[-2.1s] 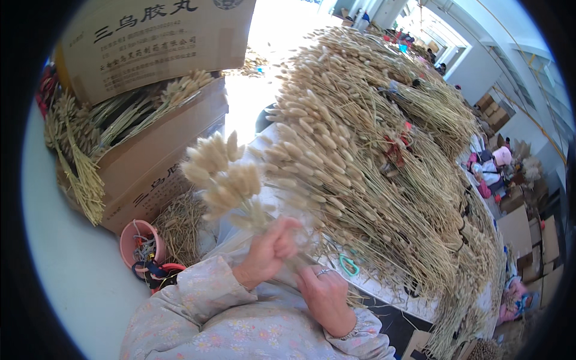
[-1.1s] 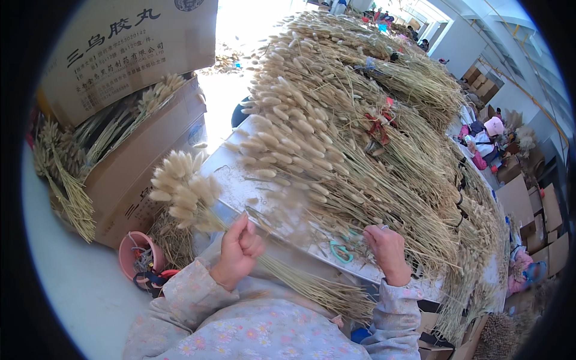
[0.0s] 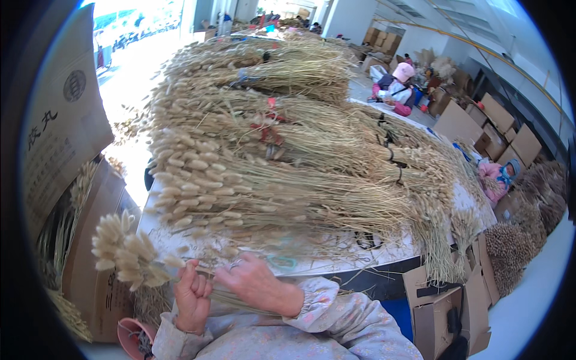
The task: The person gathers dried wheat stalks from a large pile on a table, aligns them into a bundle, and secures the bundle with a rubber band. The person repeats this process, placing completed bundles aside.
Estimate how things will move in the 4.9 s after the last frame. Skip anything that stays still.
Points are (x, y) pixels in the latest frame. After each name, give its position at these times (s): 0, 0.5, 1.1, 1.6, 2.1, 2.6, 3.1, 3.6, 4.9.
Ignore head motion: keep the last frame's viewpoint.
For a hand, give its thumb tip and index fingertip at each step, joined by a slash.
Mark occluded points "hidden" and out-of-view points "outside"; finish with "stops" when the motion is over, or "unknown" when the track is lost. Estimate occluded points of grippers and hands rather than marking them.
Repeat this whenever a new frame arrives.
bundle of fluffy dried stalks: (153, 267) (148, 269) (153, 264) (172, 253) (176, 246) (167, 260) (165, 280) (169, 274) (154, 274)
left hand: (188, 264)/(196, 263) (180, 261)/(188, 261) (199, 262)/(205, 261) (205, 263)/(213, 265) (213, 271)/(217, 246) (190, 259)/(208, 260) (194, 269)/(205, 285) (198, 263)/(208, 273) (183, 265)/(190, 263)
right hand: (229, 279)/(226, 274) (301, 287)/(302, 283) (341, 278)/(338, 262) (260, 288)/(254, 284) (260, 288)/(257, 286) (245, 300)/(254, 300) (286, 252)/(286, 249) (280, 265)/(284, 258) (291, 266)/(285, 261)

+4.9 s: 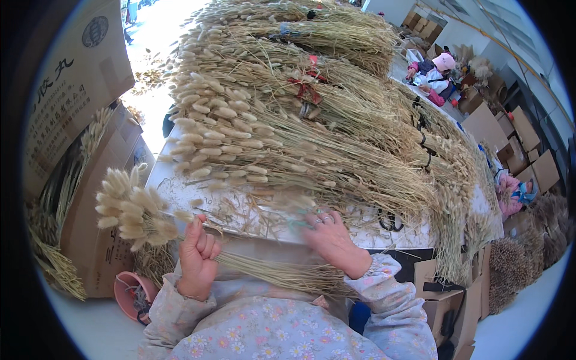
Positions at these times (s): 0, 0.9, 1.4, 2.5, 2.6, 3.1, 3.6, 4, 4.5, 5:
bundle of fluffy dried stalks: (160, 229) (170, 222) (174, 219) (196, 193) (202, 190) (206, 187) (209, 188) (214, 187) (205, 194) (194, 208)
left hand: (194, 220)/(203, 219) (212, 214)/(222, 214) (226, 218)/(236, 207) (233, 202)/(250, 201) (240, 202)/(258, 200) (270, 208)/(266, 197) (276, 207)/(278, 206) (256, 195)/(275, 196) (257, 215)/(272, 200) (232, 211)/(245, 223)
right hand: (311, 235)/(306, 228) (345, 190)/(331, 202) (241, 234)/(243, 236) (349, 249)/(346, 241) (330, 234)/(326, 230) (219, 213)/(211, 200) (218, 219)/(203, 212) (288, 232)/(284, 215) (297, 240)/(295, 236) (265, 253)/(262, 243)

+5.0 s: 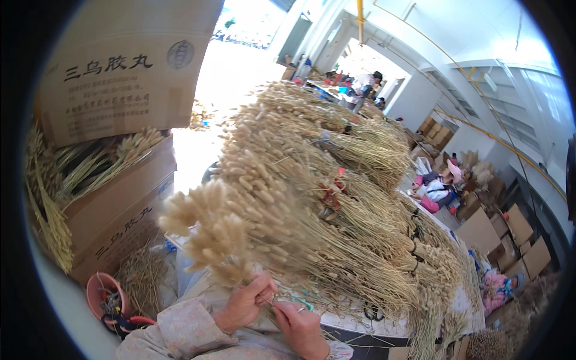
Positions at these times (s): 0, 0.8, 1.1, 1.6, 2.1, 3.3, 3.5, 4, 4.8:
bundle of fluffy dried stalks: (230, 263) (189, 275) (196, 276) (191, 274) (192, 275) (235, 265) (245, 259) (233, 255) (222, 253)
left hand: (266, 275)/(272, 286) (217, 273)/(220, 295) (222, 273)/(225, 293) (218, 271)/(219, 292) (219, 275)/(219, 294) (272, 277)/(280, 273) (285, 269)/(289, 267) (267, 263)/(276, 263) (256, 262)/(266, 265)
right hand: (276, 312)/(276, 304) (318, 300)/(319, 296) (313, 293)/(313, 291) (333, 296)/(333, 288) (327, 315)/(330, 310) (338, 300)/(331, 304) (311, 303)/(304, 309) (325, 311)/(319, 319) (378, 343)/(377, 342)

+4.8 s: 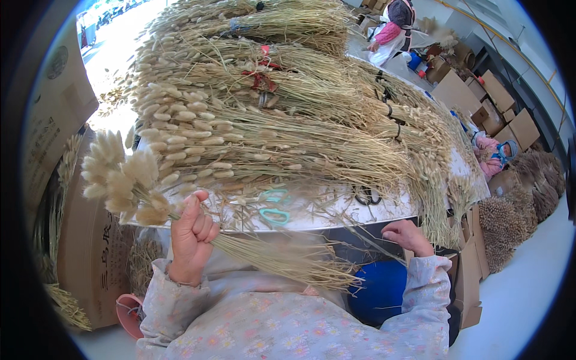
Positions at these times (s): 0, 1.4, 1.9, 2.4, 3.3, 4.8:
bundle of fluffy dried stalks: (151, 209) (147, 207) (157, 235) (155, 247) (160, 241) (156, 242)
left hand: (190, 197)/(204, 194) (177, 196)/(190, 189) (190, 223)/(202, 224) (189, 234)/(200, 234) (189, 228)/(199, 227) (183, 227)/(193, 224)
right hand: (385, 234)/(384, 232) (435, 202)/(428, 207) (406, 188)/(403, 183) (258, 188)/(258, 183) (260, 184)/(259, 176) (268, 165)/(272, 164)

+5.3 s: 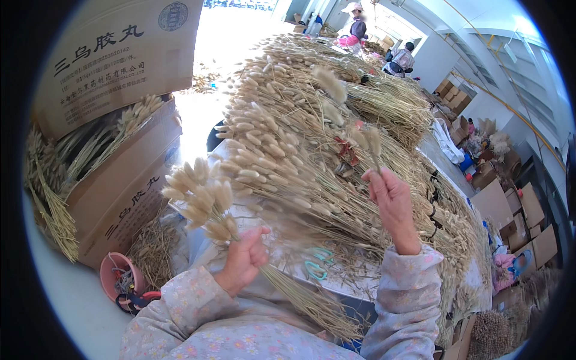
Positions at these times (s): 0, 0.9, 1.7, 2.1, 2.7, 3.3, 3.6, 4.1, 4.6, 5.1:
bundle of fluffy dried stalks: (221, 227) (215, 228) (241, 215) (251, 215) (227, 208) (210, 205) (210, 206) (209, 207) (209, 207) (230, 211)
small sprig of dried stalks: (373, 155) (524, 74) (402, 171) (294, 232) hidden hidden hidden hidden hidden hidden
left hand: (257, 230)/(265, 232) (248, 228)/(255, 230) (286, 224)/(298, 221) (294, 234)/(303, 228) (267, 219)/(271, 223) (249, 211)/(254, 211) (250, 212)/(256, 211) unknown
right hand: (371, 173)/(365, 179) (515, 68)/(496, 63) (414, 199)/(414, 206) (300, 249)/(294, 255) (312, 249)/(308, 236) (323, 296)/(323, 289) (306, 287)/(310, 285) (313, 292)/(316, 300) (308, 294)/(309, 283) (285, 243)/(284, 241)

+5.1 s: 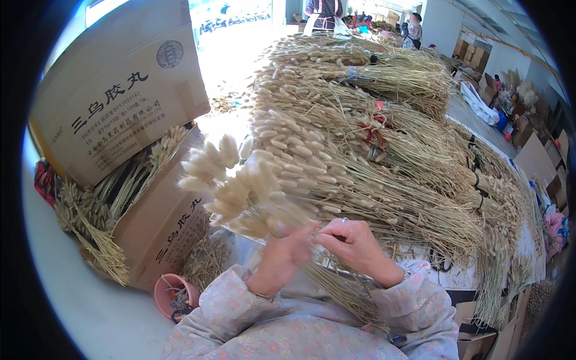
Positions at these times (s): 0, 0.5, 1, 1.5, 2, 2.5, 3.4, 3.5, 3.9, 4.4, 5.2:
bundle of fluffy dried stalks: (261, 216) (260, 216) (267, 215) (269, 217) (261, 211) (263, 211) (260, 210) (265, 210) (263, 209) (243, 205) (242, 209)
left hand: (308, 225)/(315, 226) (304, 222)/(311, 223) (311, 223)/(316, 224) (314, 225)/(320, 225) (301, 218)/(308, 217) (305, 218)/(295, 227) (299, 212)/(305, 213) (305, 215)/(312, 215) (301, 213)/(308, 213) (277, 202)/(286, 200) (276, 205)/(284, 202)
right hand: (318, 238)/(318, 237) (361, 271)/(363, 269) (335, 247)/(331, 239) (333, 238)/(331, 233) (381, 272)/(382, 264) (335, 258)/(338, 255) (389, 264)/(393, 262) (364, 258)/(365, 247) (339, 263)/(343, 261) (380, 283)/(382, 283) (377, 279)/(384, 257)

